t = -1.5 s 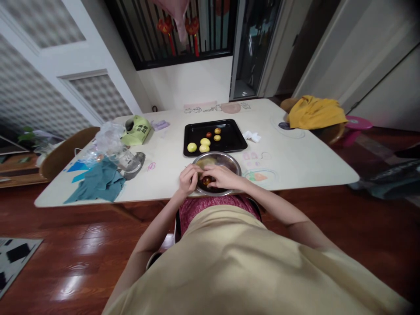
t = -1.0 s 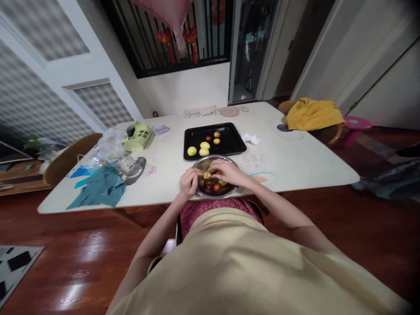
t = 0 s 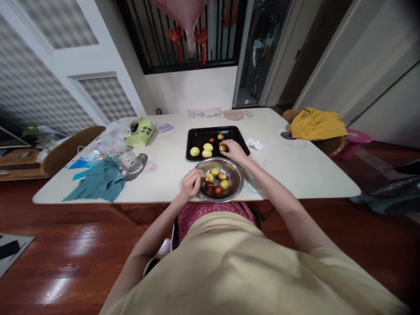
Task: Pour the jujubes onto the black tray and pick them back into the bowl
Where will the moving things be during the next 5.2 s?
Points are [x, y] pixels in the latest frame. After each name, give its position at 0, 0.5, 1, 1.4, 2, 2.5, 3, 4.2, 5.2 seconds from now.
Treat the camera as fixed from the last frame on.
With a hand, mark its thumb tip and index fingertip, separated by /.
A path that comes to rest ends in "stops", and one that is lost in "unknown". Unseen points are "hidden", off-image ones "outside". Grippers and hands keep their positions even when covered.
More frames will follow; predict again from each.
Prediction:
yellow-green jujube: [223, 148] [216, 179] stops
mottled yellow-brown jujube: [220, 136] [220, 136] [220, 136] [220, 136] [220, 136] [228, 150] [227, 177] stops
red-brown jujube: [212, 140] [212, 140] [212, 140] [212, 140] [212, 140] [212, 140] [212, 140] [212, 140] [225, 162]
left hand: [199, 177]/[207, 179] [199, 178]/[206, 179] [197, 173]/[203, 177] [210, 140]/[216, 139] [219, 140]/[223, 139] [232, 156]/[231, 148] [229, 183]/[233, 176] [203, 175]/[211, 174] [201, 175]/[211, 177]
right hand: [221, 152]/[219, 147] [215, 185]/[209, 177] [220, 178]/[217, 177] [234, 180]/[228, 177] [235, 179]/[227, 179] [236, 178]/[229, 179] [241, 176]/[233, 178] [229, 149]/[224, 147] [224, 167]/[220, 160]

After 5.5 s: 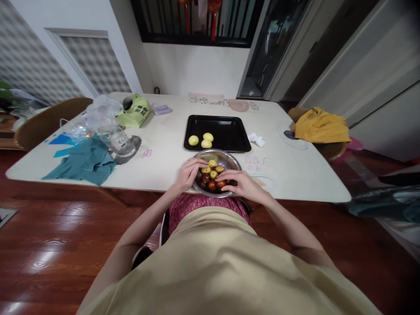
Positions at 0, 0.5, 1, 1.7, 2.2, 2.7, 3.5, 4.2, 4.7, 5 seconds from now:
large round yellow fruit: [194, 140] [194, 140] [194, 140] [192, 139] [196, 140] [212, 164] stops
large oval yellow fruit: [206, 144] [206, 144] [206, 144] [206, 144] [206, 144] [206, 144] [206, 144] [207, 141] [230, 161] [224, 171]
left hand: [198, 167]/[208, 169] [198, 167]/[208, 169] [195, 164]/[205, 166] [197, 142]/[196, 134] [200, 144]/[196, 132] [215, 172]/[216, 158] [199, 160]/[206, 161] stops
right hand: [219, 189]/[214, 182] [218, 184]/[214, 189] [230, 179]/[224, 179] [231, 179]/[222, 177] [232, 178]/[223, 177] [232, 177]/[223, 178] [216, 144]/[210, 141] [211, 144]/[201, 141] [224, 167]/[226, 155] [217, 177]/[220, 164]

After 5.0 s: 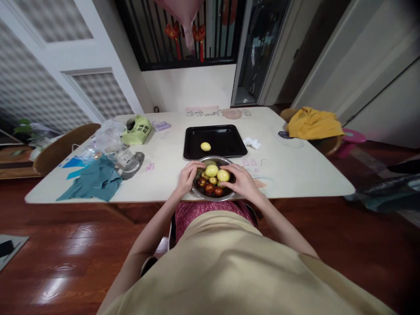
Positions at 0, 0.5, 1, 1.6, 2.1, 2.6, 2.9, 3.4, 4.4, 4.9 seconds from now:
large oval yellow fruit: [205, 146] [205, 146] [205, 146] [211, 167] [215, 182] stops
left hand: [197, 168]/[205, 169] [194, 159]/[199, 158] [204, 151]/[210, 145] [211, 177]/[214, 163] [214, 191]/[219, 178] [212, 187]/[212, 171] [200, 176]/[201, 162] [198, 173]/[206, 169] [199, 174]/[205, 168] [221, 184]/[224, 160]
right hand: [218, 183]/[219, 170] [231, 175]/[226, 170] [237, 171]/[227, 172] [238, 170]/[227, 172] [238, 170]/[227, 172] [238, 170]/[227, 173] [238, 170]/[227, 173] [238, 171]/[227, 173] [234, 169]/[233, 165] [230, 171]/[228, 173]

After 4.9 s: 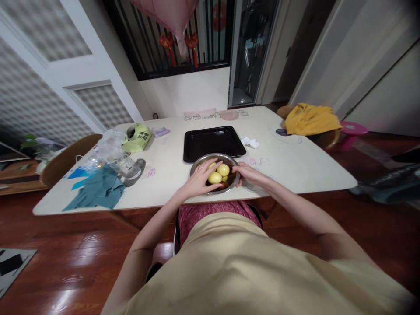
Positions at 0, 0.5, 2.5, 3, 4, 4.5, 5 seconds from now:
stainless steel bowl: [215, 173] [212, 139] [238, 132] [216, 186] [220, 185] stops
large oval yellow fruit: [215, 178] [206, 147] [201, 155] stops
red-brown jujube: [220, 192] [220, 192] [220, 192] [220, 192] [223, 148] [218, 180] [231, 181]
left hand: [221, 185]/[223, 161] [214, 148]/[210, 134] [206, 154]/[201, 144] [189, 168]/[195, 156] [201, 180]/[211, 181] [201, 179]/[210, 183] [199, 170]/[206, 172]
right hand: [230, 172]/[228, 174] [221, 135]/[221, 138] [251, 122]/[252, 124] [225, 175]/[224, 175] [215, 153]/[217, 153] [219, 183]/[218, 182] [235, 177]/[231, 182]

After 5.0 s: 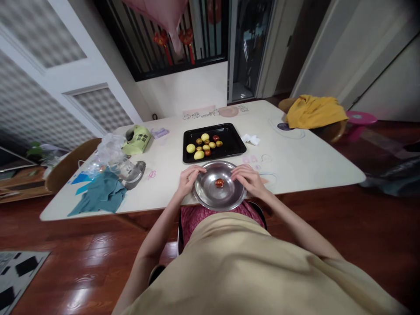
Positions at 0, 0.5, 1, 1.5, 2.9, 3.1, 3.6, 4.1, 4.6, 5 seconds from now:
yellow-green jujube: [219, 144] [219, 144] [219, 144] [219, 144] [219, 144] [219, 144] [220, 145] [221, 179] [218, 185] [220, 186]
red-brown jujube: [207, 152] [208, 152] [210, 153] [218, 184] [213, 194] stops
left hand: [199, 171]/[205, 173] [208, 155]/[212, 155] [213, 158]/[214, 152] [219, 187]/[223, 184] [205, 184]/[213, 180] [200, 186]/[212, 183] [199, 186]/[212, 185] [199, 185]/[212, 188] stops
right hand: [236, 177]/[232, 182] [239, 179]/[232, 185] [236, 184]/[231, 189] [237, 183]/[232, 190] [233, 157]/[229, 159] [226, 146]/[219, 143] [221, 149]/[217, 145] [221, 184]/[216, 180] [220, 189]/[215, 187] [220, 160]/[216, 159]

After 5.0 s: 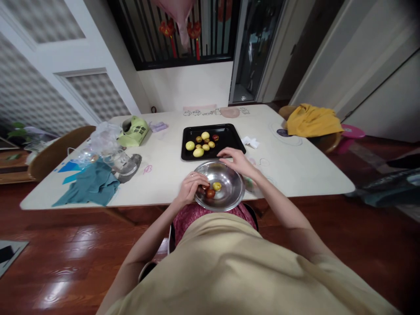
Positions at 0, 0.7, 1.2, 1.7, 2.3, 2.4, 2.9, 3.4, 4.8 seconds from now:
mottled yellow-brown jujube: [199, 139] [199, 139] [199, 139] [199, 139] [199, 139] [199, 139] [197, 138] [207, 150] [219, 177]
pale yellow jujube: [211, 144] [215, 146] [214, 166] [211, 179] stops
left hand: [197, 183]/[209, 187] [198, 183]/[209, 187] [198, 183]/[209, 188] [197, 183]/[208, 188] [193, 154]/[197, 154] [193, 145]/[197, 143] [198, 143]/[199, 140] [210, 155]/[208, 148] [198, 176]/[203, 172]
right hand: [219, 160]/[215, 158] [215, 150]/[211, 145] [215, 170]/[211, 165] [215, 176]/[211, 179] [236, 172]/[230, 175] [238, 171]/[230, 175] [240, 173]/[229, 178] stops

